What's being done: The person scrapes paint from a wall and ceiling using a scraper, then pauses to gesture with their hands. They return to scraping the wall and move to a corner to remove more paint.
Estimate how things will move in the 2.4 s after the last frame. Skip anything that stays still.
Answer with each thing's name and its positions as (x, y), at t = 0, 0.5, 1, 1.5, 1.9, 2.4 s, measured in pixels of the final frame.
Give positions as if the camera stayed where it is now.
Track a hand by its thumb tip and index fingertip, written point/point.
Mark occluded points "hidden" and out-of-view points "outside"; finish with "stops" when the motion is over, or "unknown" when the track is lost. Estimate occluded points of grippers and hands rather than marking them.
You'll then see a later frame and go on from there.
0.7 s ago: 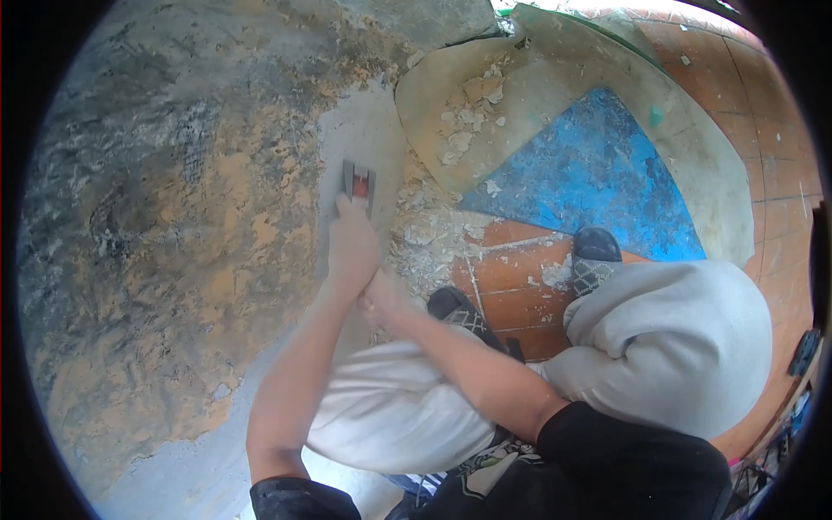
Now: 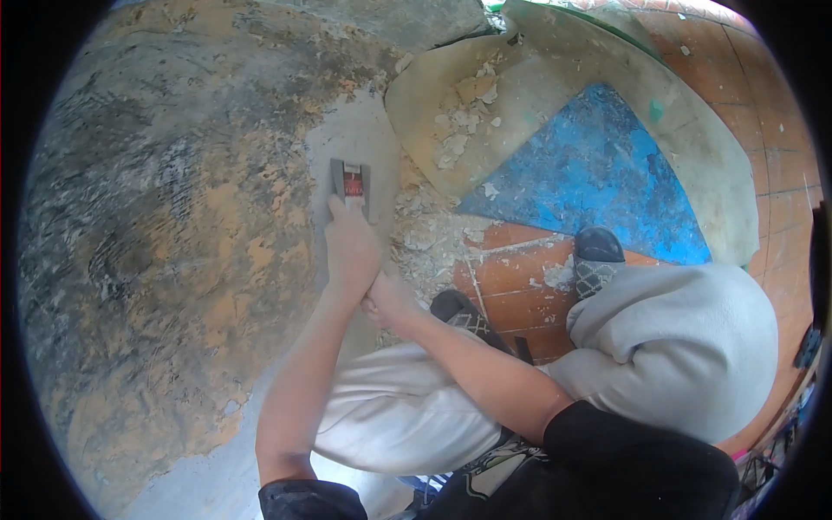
gray and red paint scraper: (351, 187) (375, 93) (377, 227) (375, 228) (388, 206) (396, 179)
left hand: (373, 216)/(358, 199) (391, 129)/(374, 115) (385, 256)/(380, 246) (380, 245)/(373, 250) (386, 239)/(378, 247) (386, 237)/(380, 236)
right hand: (367, 252)/(360, 282) (387, 175)/(380, 201) (392, 276)/(390, 301) (389, 273)/(380, 299) (381, 245)/(368, 263) (396, 210)/(370, 228)

